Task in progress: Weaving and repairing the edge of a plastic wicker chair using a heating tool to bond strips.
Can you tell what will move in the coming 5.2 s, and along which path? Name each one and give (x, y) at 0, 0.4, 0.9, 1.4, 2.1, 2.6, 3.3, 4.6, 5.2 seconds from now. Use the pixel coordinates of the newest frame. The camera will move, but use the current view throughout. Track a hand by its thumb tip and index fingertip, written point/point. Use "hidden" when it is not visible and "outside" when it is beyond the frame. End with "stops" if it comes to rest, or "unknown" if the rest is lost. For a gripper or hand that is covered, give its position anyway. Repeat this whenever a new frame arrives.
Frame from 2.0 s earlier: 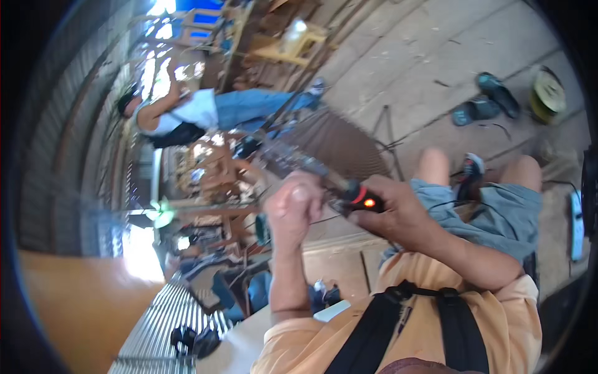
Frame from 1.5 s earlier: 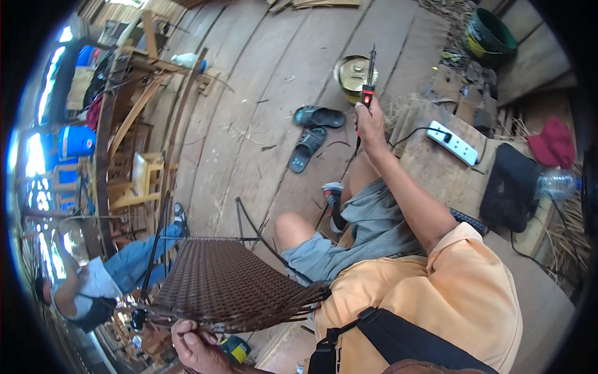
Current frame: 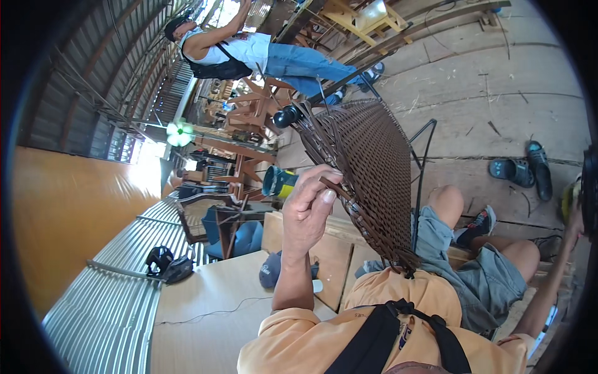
brown plastic wicker chair with black metal frame: (366, 161) (359, 165) (362, 165) (372, 161) (378, 155) (356, 161) (353, 161) (380, 158) (338, 154)
left hand: (332, 191)/(338, 181) (329, 182)/(340, 167) (327, 186)/(346, 189) (318, 181)/(335, 188) (319, 170)/(323, 173) (310, 176)/(313, 153) (323, 184)/(338, 178) (316, 185)/(322, 191) (330, 183)/(334, 175)
right hand: (576, 194)/(579, 191) (476, 196)/(473, 192) (362, 236)/(376, 214) (371, 230)/(380, 209) (364, 220)/(370, 218) (364, 218)/(373, 224) (377, 203)/(383, 219) (357, 241)/(366, 214) (367, 232)/(366, 210)

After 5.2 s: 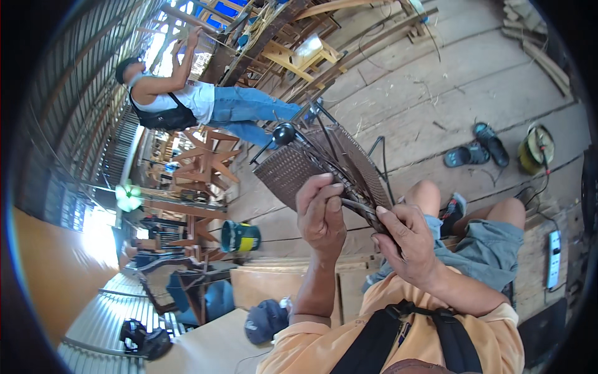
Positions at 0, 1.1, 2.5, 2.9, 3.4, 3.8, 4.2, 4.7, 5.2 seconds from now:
brown plastic wicker chair with black metal frame: (335, 164) (317, 189) (309, 193) (316, 183) (329, 174) (339, 172) (337, 170) (326, 176) (323, 178)
left hand: (334, 195)/(334, 187) (356, 199)/(347, 185) (305, 203)/(334, 215) (331, 167)/(364, 181) (319, 187)/(327, 179) (432, 245)/(397, 207) (431, 244)/(394, 209) (385, 197)/(360, 177) (389, 198)/(362, 174)
right hand: (379, 237)/(381, 208) (400, 220)/(394, 200) (404, 217)/(397, 197) (404, 207)/(402, 181) (395, 200)/(399, 177) (377, 170)/(386, 160) (369, 163)/(380, 154) (359, 170)/(382, 176) (360, 178)/(369, 181)

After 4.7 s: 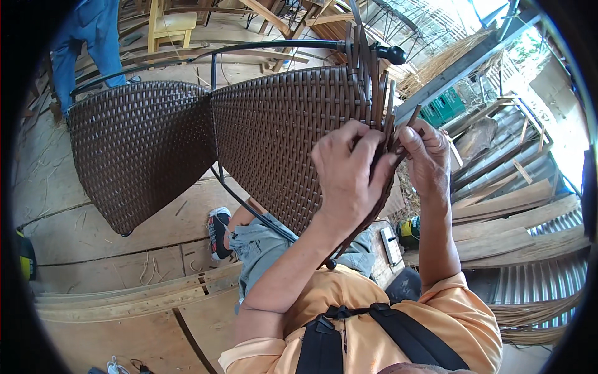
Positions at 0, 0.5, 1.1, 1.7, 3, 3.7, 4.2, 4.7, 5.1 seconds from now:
brown plastic wicker chair with black metal frame: (254, 133) (257, 132) (254, 133) (240, 130) (235, 126) (237, 128) (241, 129) (259, 136) (264, 146)
left hand: (385, 162)/(377, 137) (379, 165)/(373, 137) (380, 167)/(375, 153) (293, 109)/(296, 102) (371, 108)/(337, 77) (370, 104)/(336, 76) (358, 97)/(324, 67) (377, 178)/(331, 125) (371, 214)/(359, 190)
right hand: (401, 130)/(400, 143) (405, 136)/(401, 141) (390, 139)/(388, 136) (382, 150)/(384, 140) (385, 115)/(386, 112) (385, 127)/(384, 120) (376, 122)/(381, 117) (376, 110)/(383, 111) (406, 114)/(405, 108)

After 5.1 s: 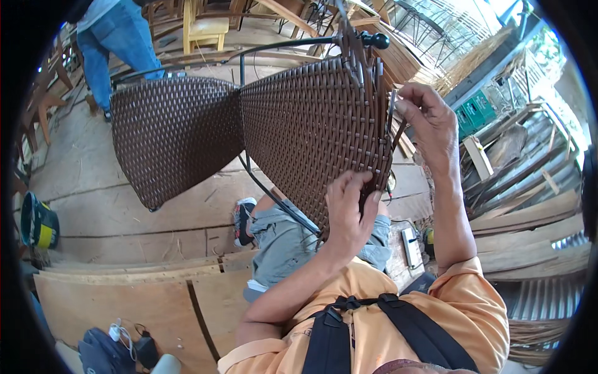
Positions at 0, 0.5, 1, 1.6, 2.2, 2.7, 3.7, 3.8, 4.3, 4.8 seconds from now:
brown plastic wicker chair with black metal frame: (276, 126) (276, 126) (276, 126) (279, 125) (282, 122) (285, 116) (303, 113) (303, 113) (320, 110) (344, 116)
left hand: (375, 195)/(362, 170) (381, 184)/(374, 155) (381, 182)/(377, 156) (386, 178)/(378, 153) (375, 172)/(374, 150) (368, 165)/(371, 148) (374, 162)/(366, 153) (374, 161)/(367, 154) (376, 167)/(358, 155) (376, 164)/(359, 153)
right hand: (399, 95)/(400, 92) (381, 120)/(389, 121) (384, 122)/(386, 126) (379, 126)/(393, 128) (379, 120)/(380, 125) (376, 119)/(376, 121) (378, 145)/(381, 120) (378, 145)/(381, 120) (374, 144)/(376, 123) (392, 141)/(376, 130)

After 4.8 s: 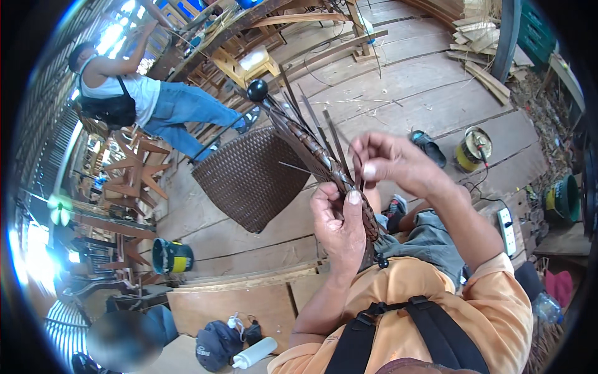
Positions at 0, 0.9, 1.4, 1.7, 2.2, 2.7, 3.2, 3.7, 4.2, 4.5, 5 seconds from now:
brown plastic wicker chair with black metal frame: (294, 168) (308, 159) (321, 149) (316, 149) (293, 154) (273, 153) (279, 154) (272, 164) (274, 163) (274, 164) (268, 166)
left hand: (356, 194)/(339, 186) (335, 199)/(325, 190) (306, 152)/(300, 151) (340, 162)/(317, 146) (318, 161)/(309, 157) (315, 155)/(310, 153) (325, 171)/(311, 170) (324, 163)/(313, 145) (330, 152)/(313, 137) (332, 144)/(309, 133) (300, 164)/(300, 153)
right hand: (359, 166)/(354, 150) (363, 196)/(353, 179) (351, 214)/(353, 178) (354, 211)/(351, 179) (359, 210)/(350, 175) (356, 206)/(344, 171) (361, 201)/(349, 172) (369, 196)/(359, 166) (371, 196)/(361, 166) stops

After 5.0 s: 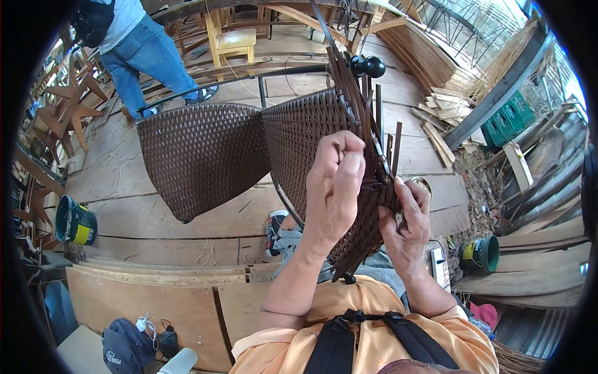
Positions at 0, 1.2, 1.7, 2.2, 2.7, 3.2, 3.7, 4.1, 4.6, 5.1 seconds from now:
brown plastic wicker chair with black metal frame: (290, 145) (305, 144) (337, 148) (347, 141) (355, 137) (339, 136) (321, 140) (311, 140) (322, 138) (346, 171)
left hand: (357, 158)/(358, 147) (367, 161)/(358, 162) (345, 164)/(337, 163) (325, 160)/(307, 157) (336, 158)/(318, 160) (360, 156)/(353, 157) (381, 154)/(372, 151) (384, 150)/(374, 146) (379, 150)/(372, 149) (352, 138)/(344, 139)
right hand: (386, 212)/(395, 181) (382, 211)/(393, 181) (381, 203)/(376, 197) (372, 209)/(369, 201) (378, 221)/(382, 192) (379, 215)/(394, 183) (389, 202)/(400, 171) (392, 200)/(403, 169) (394, 205)/(401, 170) (408, 223)/(408, 210)

